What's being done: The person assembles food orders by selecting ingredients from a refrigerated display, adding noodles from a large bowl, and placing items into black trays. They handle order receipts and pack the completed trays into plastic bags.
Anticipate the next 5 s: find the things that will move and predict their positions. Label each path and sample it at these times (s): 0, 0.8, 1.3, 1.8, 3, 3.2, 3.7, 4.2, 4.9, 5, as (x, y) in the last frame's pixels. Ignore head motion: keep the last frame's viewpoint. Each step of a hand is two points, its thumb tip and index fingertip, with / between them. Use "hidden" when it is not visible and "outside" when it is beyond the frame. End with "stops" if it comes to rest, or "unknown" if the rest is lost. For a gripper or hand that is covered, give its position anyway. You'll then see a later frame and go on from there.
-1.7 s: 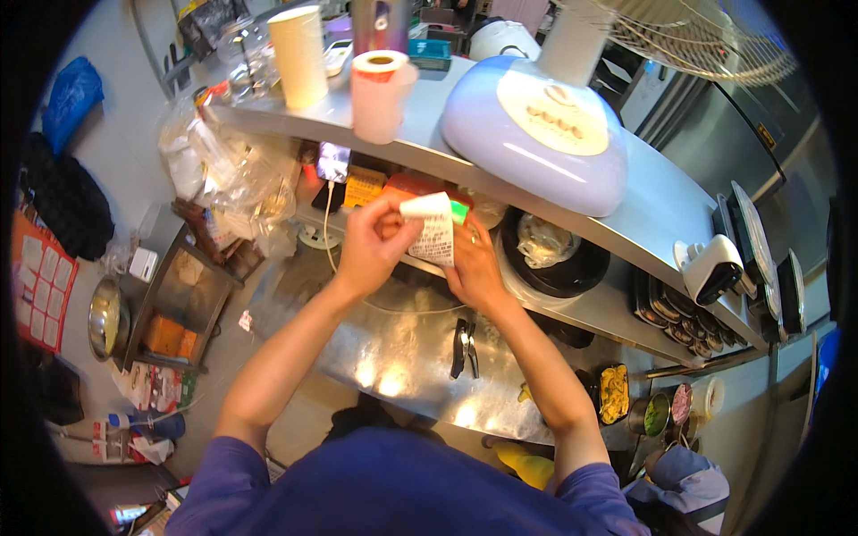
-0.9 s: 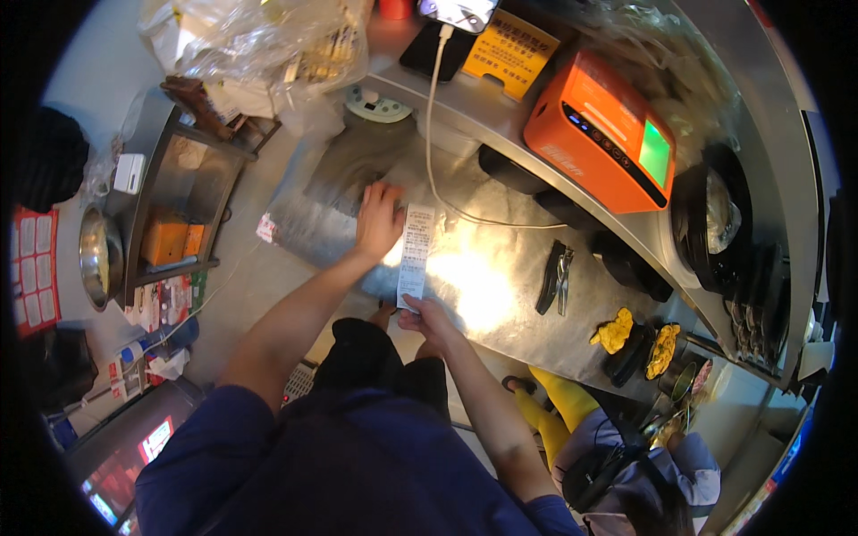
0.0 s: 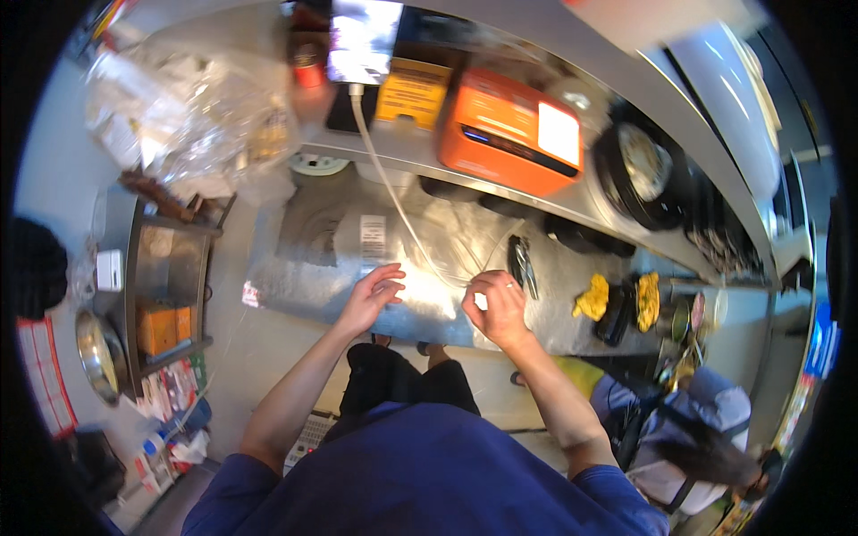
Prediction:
clear plastic lid: (463, 241) (388, 285) (336, 290) (435, 289) (617, 312) stops
clear plastic lid: hidden hidden hidden (538, 276) (639, 297) (639, 295) (637, 296) (636, 297) (499, 324) (457, 305)
black tray of yellow food: (648, 301) (648, 301) (648, 301) (648, 301) (648, 301) (647, 298) (643, 298) (641, 298) (505, 326) (461, 307)
left hand: (396, 284)/(399, 267) (367, 327)/(368, 310) (304, 325)/(304, 303) (390, 291)/(394, 277) (638, 266)/(635, 264) (641, 261)/(639, 258) (633, 261)/(629, 258) (637, 262)/(633, 260) (457, 305)/(452, 306) (413, 289)/(409, 290)
right hand: (475, 286)/(477, 286) (439, 319)/(442, 308) (395, 162)/(398, 149) (540, 343)/(542, 338) (628, 332)/(627, 332) (634, 324)/(632, 326) (637, 327)/(642, 326) (635, 325)/(638, 322) (538, 331)/(538, 322) (504, 307)/(505, 295)

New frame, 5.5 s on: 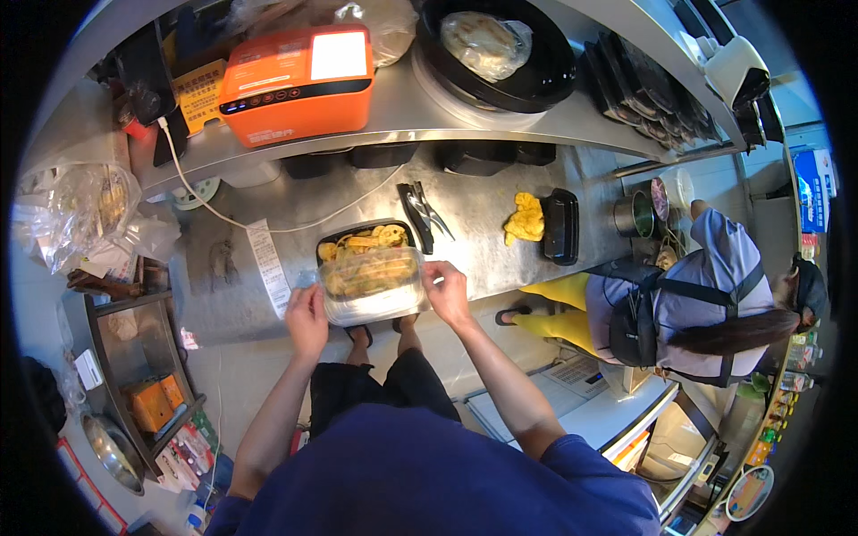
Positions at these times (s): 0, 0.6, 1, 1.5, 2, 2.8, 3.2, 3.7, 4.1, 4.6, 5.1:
clear plastic lid: (374, 284) (371, 261) (370, 260) (376, 253) (376, 242) stops
black tray of yellow food: (367, 260) (371, 262) (370, 260) (377, 254) (377, 244) stops
white plastic bag with yellow logo: hidden hidden hidden hidden hidden (83, 221) (80, 262) (87, 286) (142, 359) (135, 304) (157, 308)
black and silver plier stapler: (422, 214) (422, 214) (422, 214) (429, 208) (470, 215) stops
left hand: (319, 289)/(318, 283) (322, 264)/(317, 247) (355, 264)/(336, 232) (394, 282)/(377, 238) (128, 239)/(106, 258) (107, 231)/(101, 231) (102, 293)/(102, 304) (117, 342)/(116, 356) (165, 408)/(160, 410) (111, 288)/(109, 268) (136, 316)/(138, 306)
right hand: (428, 271)/(427, 263) (422, 253)/(421, 236) (393, 259)/(397, 225) (434, 222)/(429, 206) (414, 276)/(412, 263) (257, 308)/(254, 301) (249, 317)/(242, 307) (64, 183)/(66, 169) (74, 141)/(82, 137) (85, 202)/(72, 154) (218, 232)/(215, 228)

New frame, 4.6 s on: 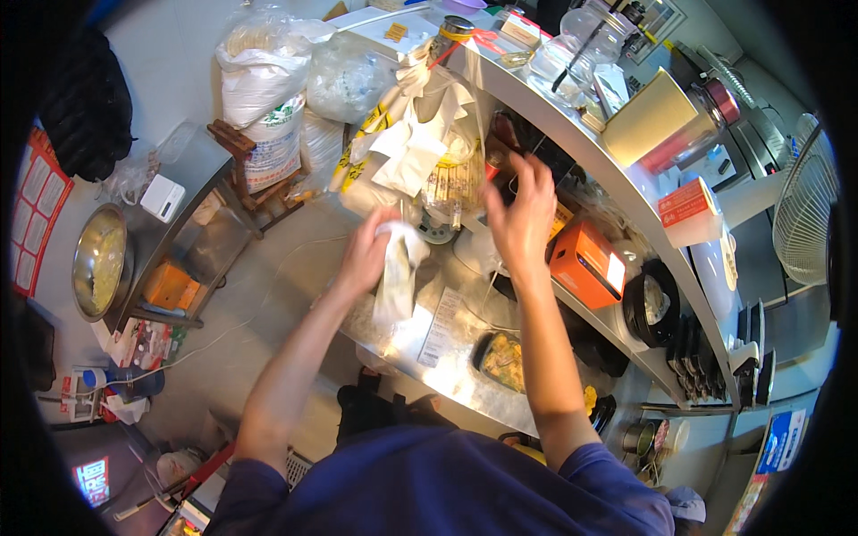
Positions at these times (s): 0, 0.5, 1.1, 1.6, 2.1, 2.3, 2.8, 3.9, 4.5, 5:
white paper order receipt: (440, 328) (440, 328) (440, 328) (440, 328) (440, 328) (440, 328) (440, 328) (440, 328) (440, 328) (463, 372)
clear plastic lid: (505, 360) (505, 360) (505, 360) (505, 360) (505, 360) (505, 361) (558, 391) (517, 383) (533, 370) (533, 370)
black tray of yellow food: (504, 362) (504, 362) (504, 362) (504, 362) (504, 362) (504, 362) (553, 391) (511, 384) (541, 370) (541, 370)
white plastic bag with yellow logo: (397, 268) (387, 281) (342, 327) (443, 352) (481, 393) (466, 384) (465, 383) (516, 390) (546, 383) (552, 383)
crumpled clear plastic gloves: hidden (445, 276) (433, 293) stops
left hand: (387, 234)/(398, 222) (360, 265)/(365, 261) (331, 384)/(342, 367) (411, 363)/(412, 357) (464, 397)/(458, 370) (452, 373)/(443, 371) (450, 379)/(440, 371) (504, 372)/(491, 350) (530, 358)/(527, 351) (465, 381)/(462, 376)
right hand: (484, 193)/(513, 162) (470, 286)/(470, 282) (373, 326)/(380, 327) (441, 371)/(457, 372) (505, 374)/(512, 365) (517, 371)/(525, 370) (569, 401)/(579, 403) (551, 392)/(548, 391) (593, 380)/(598, 375) (546, 414)/(543, 404)

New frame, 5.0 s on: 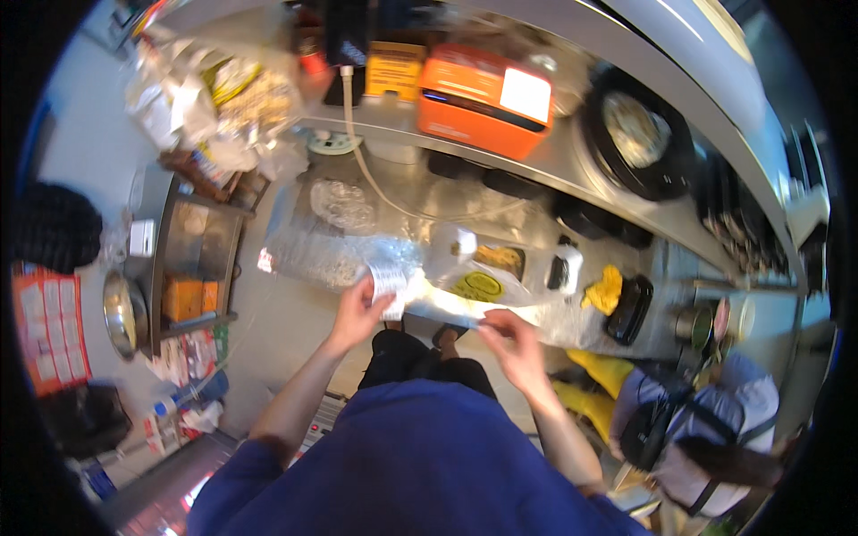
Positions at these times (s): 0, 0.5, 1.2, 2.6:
white paper order receipt: (390, 288) (480, 314) (471, 286) (463, 283)
white plastic bag with yellow logo: (489, 279) (486, 280) (483, 261) (483, 269)
left hand: (392, 298)/(389, 293) (491, 286)/(497, 259) (465, 281)/(467, 260) (453, 263)/(457, 253)
right hand: (486, 326)/(485, 311) (473, 298)/(486, 276) (476, 289)/(497, 271) (528, 276)/(555, 273)

